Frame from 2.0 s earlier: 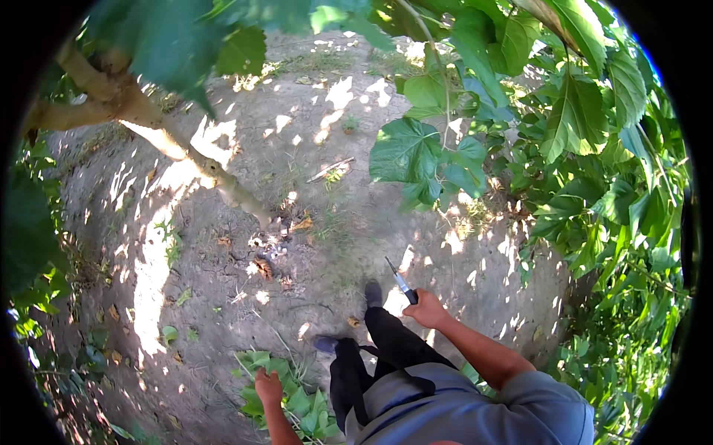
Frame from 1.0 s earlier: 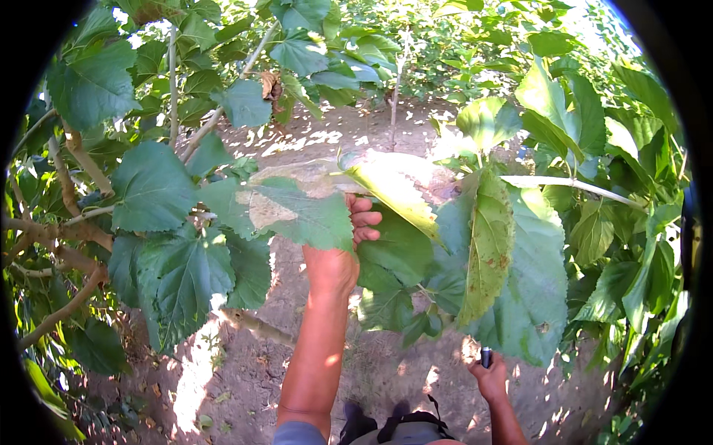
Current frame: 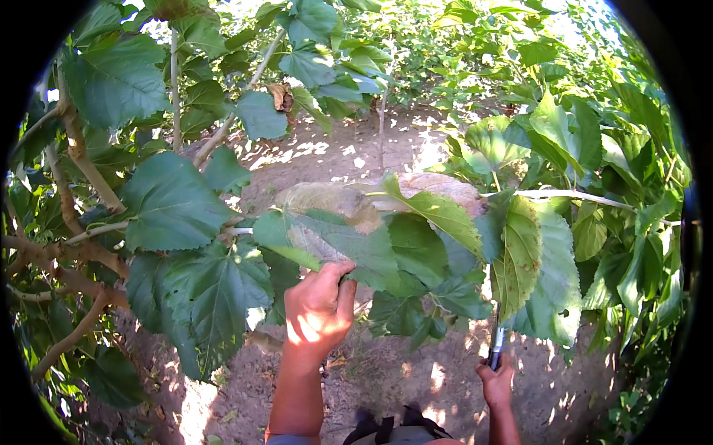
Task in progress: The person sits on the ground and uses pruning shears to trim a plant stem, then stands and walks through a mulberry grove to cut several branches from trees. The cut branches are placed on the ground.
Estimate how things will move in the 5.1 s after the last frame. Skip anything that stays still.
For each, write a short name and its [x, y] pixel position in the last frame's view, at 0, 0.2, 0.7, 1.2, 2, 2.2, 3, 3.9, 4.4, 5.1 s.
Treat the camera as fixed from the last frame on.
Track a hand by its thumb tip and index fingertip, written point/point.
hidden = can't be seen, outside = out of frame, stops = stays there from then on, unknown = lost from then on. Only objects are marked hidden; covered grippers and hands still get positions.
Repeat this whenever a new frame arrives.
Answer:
pruning shears: [497, 339] [494, 340] [488, 348] [485, 348] [480, 352] [483, 359] [516, 360] [453, 357] [452, 360] [417, 371]
mulberry branch with webbed brown leaves: [306, 236] [305, 237] [299, 234] [280, 235] [303, 237] [303, 237] [303, 237] [303, 237] [303, 237] [289, 230]
left hand: [347, 279]/[347, 264] [336, 295]/[334, 282] [314, 304]/[313, 292] [267, 305]/[272, 298] [344, 296]/[326, 256] [382, 321]/[364, 272] [494, 344]/[490, 323] [249, 339]/[250, 329] [112, 256]/[123, 248] [113, 211]/[122, 205]
right hand: [481, 365]/[488, 363] [477, 368]/[486, 365] [473, 375]/[480, 372] [471, 374]/[478, 371] [467, 377]/[475, 373] [471, 377]/[479, 373] [500, 378]/[501, 377] [448, 382]/[452, 378] [448, 386]/[452, 381] [417, 397]/[425, 392]

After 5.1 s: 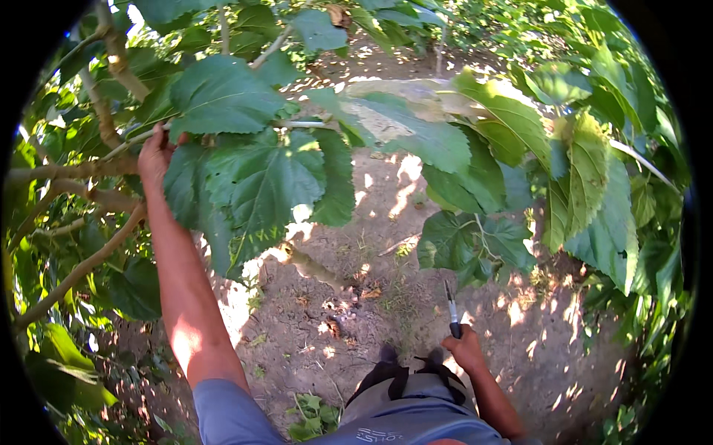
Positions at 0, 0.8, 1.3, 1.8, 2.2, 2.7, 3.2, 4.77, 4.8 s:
pruning shears: [452, 311] [450, 324] [391, 295] [113, 229] [116, 195] [123, 198] [118, 194] [115, 210] [111, 215]
mulberry branch with webbed brown leaves: [345, 133] [354, 167] [325, 165] [321, 152] [310, 158] [310, 150] [312, 148] [342, 159] [347, 159]
left hand: [156, 128]/[166, 123] [172, 145]/[180, 143] [166, 134]/[179, 128] [182, 132]/[193, 124] [181, 135]/[192, 127] [185, 131]/[195, 123] [185, 131]/[196, 125] [200, 128]/[212, 122] [203, 129]/[213, 123]
right hand: [448, 340]/[456, 336] [437, 351]/[448, 346] [396, 355]/[394, 319] [127, 270]/[141, 268] [119, 228]/[134, 224] [130, 229]/[139, 213] [127, 224]/[137, 207] [127, 242]/[139, 227] [126, 247]/[137, 232]

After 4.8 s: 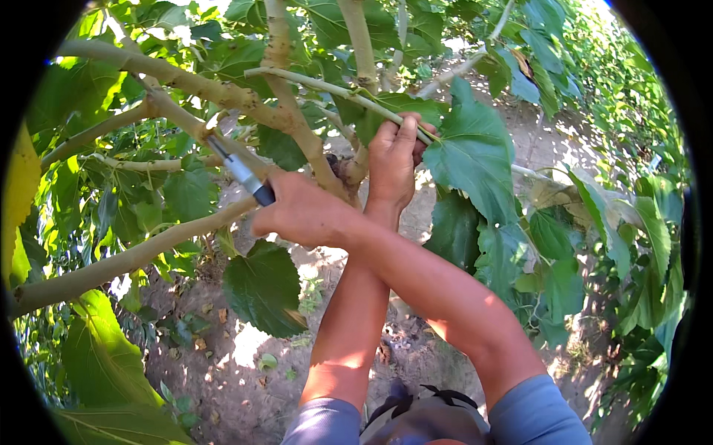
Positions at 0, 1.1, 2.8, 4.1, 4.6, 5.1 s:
pruning shears: [243, 172] [486, 398] [417, 419] [482, 381] [545, 359] [562, 295]
mulberry branch with webbed brown leaves: [521, 209] [413, 348] hidden hidden hidden hidden
left hand: [407, 121]/[414, 119] [327, 333]/[328, 329] outside [371, 424]/[367, 424] [428, 391]/[425, 397] [445, 323]/[442, 329]
right hand: [260, 225]/[276, 209] [489, 424]/[491, 410] [434, 431]/[440, 420] [482, 394]/[491, 392] [539, 366]/[544, 370] [559, 297]/[563, 305]

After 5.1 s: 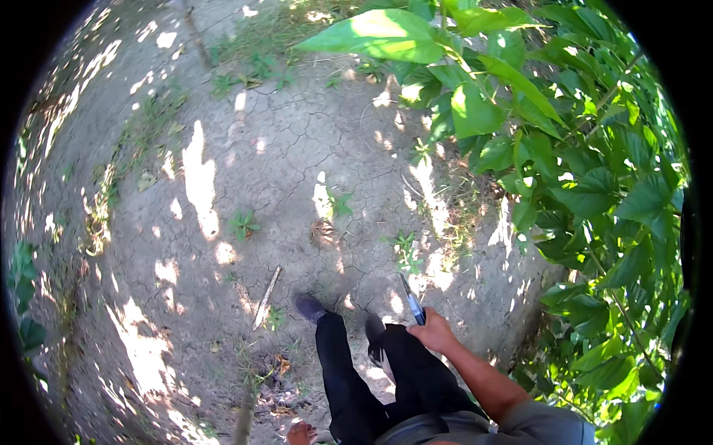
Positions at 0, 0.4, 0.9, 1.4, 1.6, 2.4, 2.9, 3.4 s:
pruning shears: [413, 303] [427, 235] [482, 180] [522, 167] [514, 94] [456, 30] [452, 43] [435, 60]
long shoot with bright green leaves: hidden hidden [403, 24] [403, 24] [403, 24] [403, 24] outside [339, 4]
left hand: [300, 423]/[303, 425] [247, 354]/[249, 355] [246, 212]/[245, 214] [210, 105]/[210, 113] [236, 61]/[234, 70] outside outside outside
right hand: [412, 329]/[425, 320] [425, 262]/[432, 252] [474, 194]/[484, 204] [503, 161]/[506, 174] [492, 84]/[497, 101] [436, 15]/[445, 34] [433, 26]/[441, 48] [419, 43]/[436, 70]

